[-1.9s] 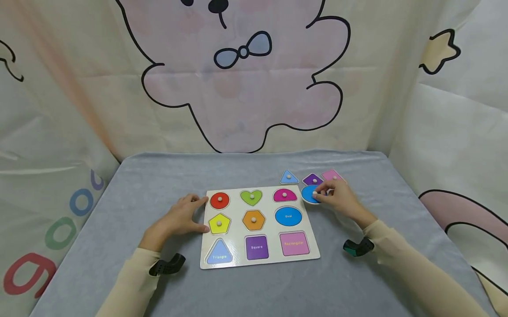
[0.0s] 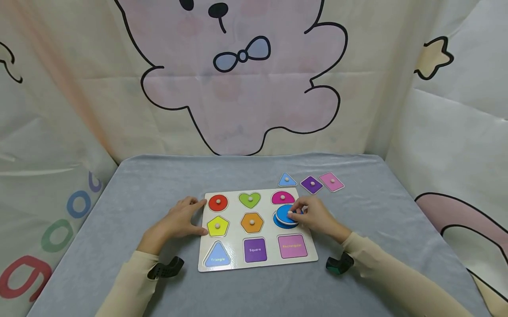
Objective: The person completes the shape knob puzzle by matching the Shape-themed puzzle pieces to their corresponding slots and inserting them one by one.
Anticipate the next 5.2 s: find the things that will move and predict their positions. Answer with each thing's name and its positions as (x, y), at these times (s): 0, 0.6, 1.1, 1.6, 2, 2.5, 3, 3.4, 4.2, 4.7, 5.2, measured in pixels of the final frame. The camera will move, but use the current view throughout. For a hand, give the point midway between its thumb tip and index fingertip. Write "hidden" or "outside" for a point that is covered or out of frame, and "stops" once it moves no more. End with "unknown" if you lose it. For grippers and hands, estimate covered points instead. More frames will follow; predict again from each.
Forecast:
right hand: (293, 216) (290, 220) (290, 221) (289, 221) (289, 220) (290, 220) (297, 196) (295, 188) (293, 175) (289, 178) (290, 179)

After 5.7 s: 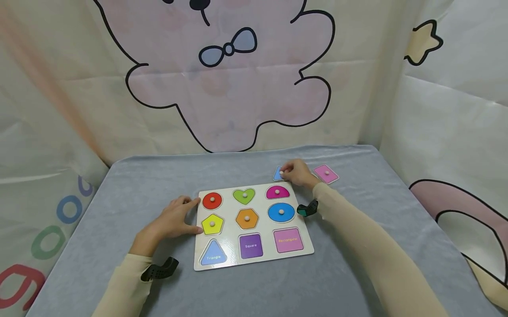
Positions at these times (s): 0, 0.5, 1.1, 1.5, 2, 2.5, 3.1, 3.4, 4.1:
light blue triangle puzzle piece: (281, 174) (281, 173) (276, 173) (271, 175) (266, 180) (258, 189) (251, 196) (245, 204) (237, 219)
right hand: (285, 174) (285, 172) (280, 174) (275, 176) (269, 180) (261, 190) (254, 198) (250, 207) (239, 222)

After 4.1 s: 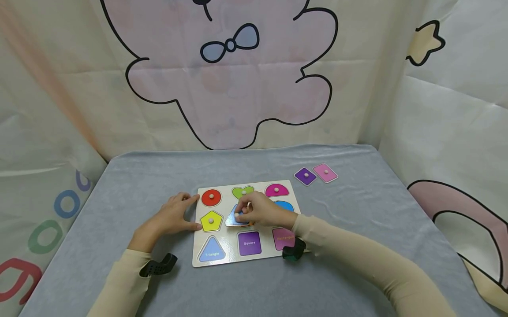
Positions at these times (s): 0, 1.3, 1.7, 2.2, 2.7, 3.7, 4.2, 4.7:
light blue triangle puzzle piece: (237, 217) (212, 246) (211, 250) stops
right hand: (239, 219) (214, 247) (213, 252) (210, 253) (211, 254) (225, 226) (247, 207) (267, 193)

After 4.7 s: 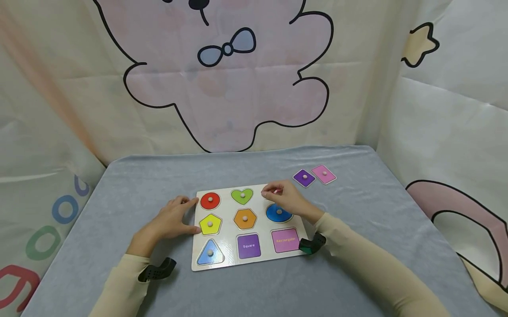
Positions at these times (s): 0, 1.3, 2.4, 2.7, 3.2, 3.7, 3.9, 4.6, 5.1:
purple square puzzle piece: (304, 178) (304, 178) (303, 178) (302, 178) (303, 178) (302, 178) (301, 178) (298, 175) (291, 175)
right hand: (265, 195) (302, 177) (308, 176) (309, 176) (309, 178) (308, 178) (306, 178) (303, 174) (297, 174)

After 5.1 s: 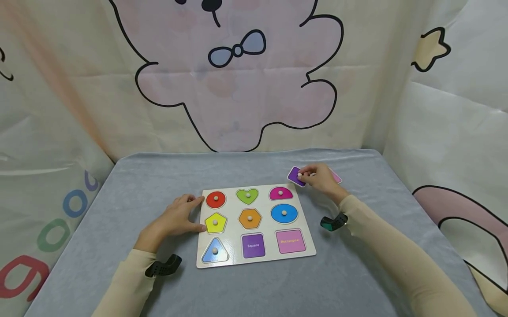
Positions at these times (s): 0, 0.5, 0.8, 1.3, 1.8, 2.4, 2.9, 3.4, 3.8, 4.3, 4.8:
purple square puzzle piece: (298, 176) (290, 180) (287, 186) (281, 194) (276, 200) (268, 207) (264, 212) (259, 226) (255, 236) (253, 243) (253, 244)
right hand: (303, 176) (296, 181) (291, 185) (284, 195) (279, 201) (270, 207) (267, 213) (261, 228) (258, 238) (255, 245) (255, 248)

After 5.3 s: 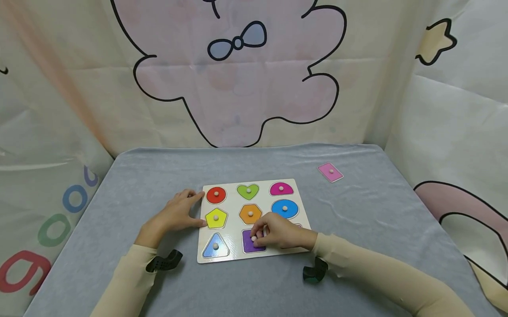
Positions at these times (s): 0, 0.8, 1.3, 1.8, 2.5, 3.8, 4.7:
right hand: (255, 244) (266, 218) (280, 198) (295, 187) (317, 174) (336, 169) (335, 172)

